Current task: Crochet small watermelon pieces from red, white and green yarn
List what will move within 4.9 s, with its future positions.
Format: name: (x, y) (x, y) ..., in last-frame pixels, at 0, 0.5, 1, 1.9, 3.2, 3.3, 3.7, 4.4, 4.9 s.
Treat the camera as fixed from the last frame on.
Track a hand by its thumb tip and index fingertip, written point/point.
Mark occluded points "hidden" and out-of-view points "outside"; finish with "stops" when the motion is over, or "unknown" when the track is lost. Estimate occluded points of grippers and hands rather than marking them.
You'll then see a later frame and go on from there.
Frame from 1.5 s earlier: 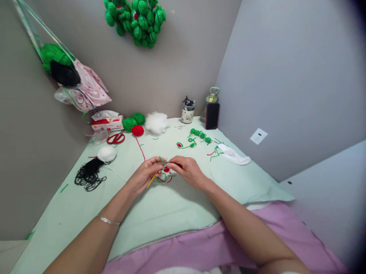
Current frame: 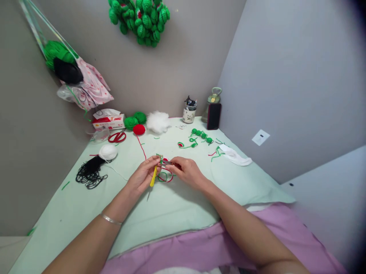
yellow-handled crochet hook: (154, 177) (153, 177) (160, 190) (186, 182) (196, 174) (197, 173) (204, 180) (204, 185) (203, 176)
red and silver thread snips: (170, 164) (181, 154) (184, 164) stops
small red, white and green crochet piece: (164, 161) (163, 159) (165, 164) (165, 180) (169, 186) (169, 187) (168, 187) (173, 188) (172, 189)
left hand: (156, 154)/(160, 152) (159, 157)/(160, 154) (164, 165)/(161, 162) (175, 180)/(171, 177) (167, 177)/(168, 170) (166, 177)/(168, 171) (167, 178)/(168, 173) (172, 184)/(166, 164) (170, 183)/(170, 168)
right hand: (166, 166)/(169, 169) (175, 156)/(175, 153) (160, 189)/(155, 189) (174, 182)/(172, 179) (188, 171)/(180, 177) (189, 171)/(181, 178) (192, 178)/(181, 180) (186, 183)/(180, 187) (192, 178)/(183, 181)

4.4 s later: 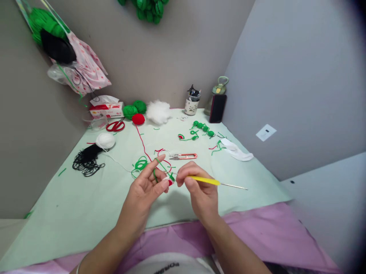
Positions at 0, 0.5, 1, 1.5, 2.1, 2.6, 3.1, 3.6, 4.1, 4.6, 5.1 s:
yellow-handled crochet hook: (204, 180) (204, 170) (197, 214) (207, 185) (184, 203) (202, 168) (205, 191) (206, 175) (209, 171) (206, 170) (205, 193)
left hand: (169, 176)/(164, 155) (167, 175)/(168, 159) (169, 175)/(161, 154) (168, 175)/(166, 156) (171, 173)/(169, 157) (173, 174)/(171, 159) (170, 177)/(167, 160) (172, 174)/(171, 159) (169, 173)/(168, 160) (174, 177)/(172, 162) (173, 179)/(168, 159)
right hand: (184, 176)/(177, 180) (191, 171)/(181, 174) (178, 191)/(166, 186) (186, 180)/(175, 176) (174, 183)/(164, 177) (185, 168)/(178, 171) (185, 184)/(173, 184) (188, 174)/(178, 176) (190, 170)/(182, 172) (192, 171)/(182, 174) (184, 183)/(173, 179)

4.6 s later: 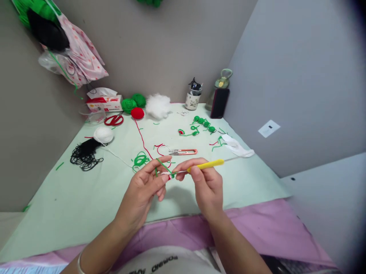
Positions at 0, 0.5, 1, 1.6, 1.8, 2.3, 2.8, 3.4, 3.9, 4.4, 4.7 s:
yellow-handled crochet hook: (206, 165) (206, 189) (207, 166) (182, 206) (209, 169) (210, 172) (205, 162) (203, 160) (202, 164) (209, 178) (186, 200)
small red, white and green crochet piece: (170, 176) (169, 174) (171, 176) (169, 172) (167, 172) (165, 169) (170, 176) (169, 178) (171, 175) (169, 175) (166, 172)
right hand: (192, 166)/(181, 169) (183, 178)/(172, 175) (191, 167)/(181, 169) (175, 184)/(161, 178) (189, 168)/(178, 169) (189, 168)/(179, 167) (193, 163)/(182, 168) (194, 159)/(186, 166) (189, 163)/(179, 167) (187, 177)/(175, 174) (176, 180)/(164, 175)

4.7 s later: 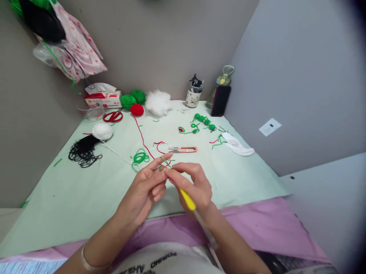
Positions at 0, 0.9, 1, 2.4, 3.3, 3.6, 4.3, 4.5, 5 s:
yellow-handled crochet hook: (187, 199) (201, 168) (206, 160) (190, 199) (206, 166) (207, 160) (205, 170) (194, 190) (206, 164)
small red, white and green crochet piece: (166, 170) (173, 172) (173, 172) (170, 173) (172, 173) stops
left hand: (172, 170)/(172, 154) (175, 168)/(175, 155) (175, 169)/(175, 156) (175, 171)/(170, 152) (174, 169)/(175, 157) (175, 170)/(175, 159) (177, 170)/(176, 156) (177, 170)/(175, 155) (177, 171)/(178, 162)
right hand: (177, 178)/(164, 172) (186, 163)/(177, 166) (191, 160)/(182, 165) (178, 180)/(166, 174) (188, 165)/(180, 167) (195, 161)/(184, 165) (188, 167)/(179, 169) (180, 174)/(170, 171) (190, 163)/(181, 165)

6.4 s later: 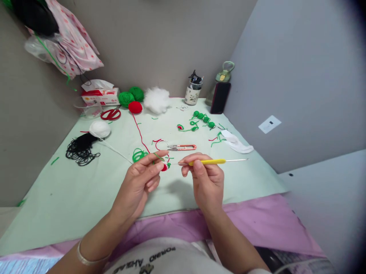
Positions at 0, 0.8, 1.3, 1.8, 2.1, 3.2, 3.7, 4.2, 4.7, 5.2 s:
yellow-handled crochet hook: (208, 162) (202, 165) (211, 162) (212, 164) (211, 165) (209, 161) (204, 161) (208, 159) (215, 167) (216, 177)
small red, white and green crochet piece: (165, 167) (171, 170) (171, 170) (171, 171) (172, 172) (174, 174) (176, 175) (174, 174) (172, 171) (170, 171)
left hand: (168, 162)/(169, 152) (173, 166)/(172, 154) (175, 166)/(173, 162) (173, 166)/(172, 165) (176, 167)/(173, 167) (177, 169)/(173, 168) (180, 171)/(177, 162) (177, 169)/(174, 164) (174, 166)/(171, 165) (173, 165)/(171, 163)
right hand: (195, 159)/(185, 161) (185, 162)/(177, 164) (196, 159)/(187, 160) (197, 162)/(187, 164) (193, 163)/(183, 165) (196, 160)/(187, 165) (192, 161)/(183, 164) (197, 158)/(187, 161) (199, 164)/(188, 164) (193, 171)/(184, 169)

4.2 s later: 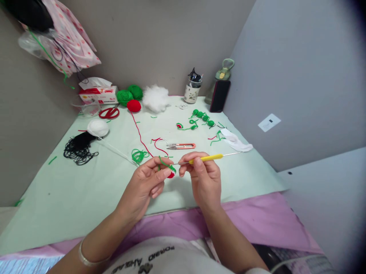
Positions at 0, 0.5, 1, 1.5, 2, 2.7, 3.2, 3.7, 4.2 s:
yellow-handled crochet hook: (206, 158) (213, 166) (215, 176) (210, 178) (210, 176) (216, 161) (212, 168) (203, 170) (208, 164)
left hand: (175, 168)/(172, 163) (172, 165)/(169, 164) (171, 164)/(169, 162) (171, 165)/(169, 165) (174, 168)/(169, 167) (174, 168)/(171, 163) (175, 169)/(172, 165) (179, 173)/(171, 148) (174, 168)/(169, 147)
right hand: (195, 157)/(185, 160) (197, 163)/(186, 163) (192, 170)/(182, 168) (188, 172)/(179, 169) (189, 172)/(179, 170) (202, 158)/(192, 159) (194, 163)/(183, 165) (181, 168)/(175, 169) (191, 164)/(182, 166)

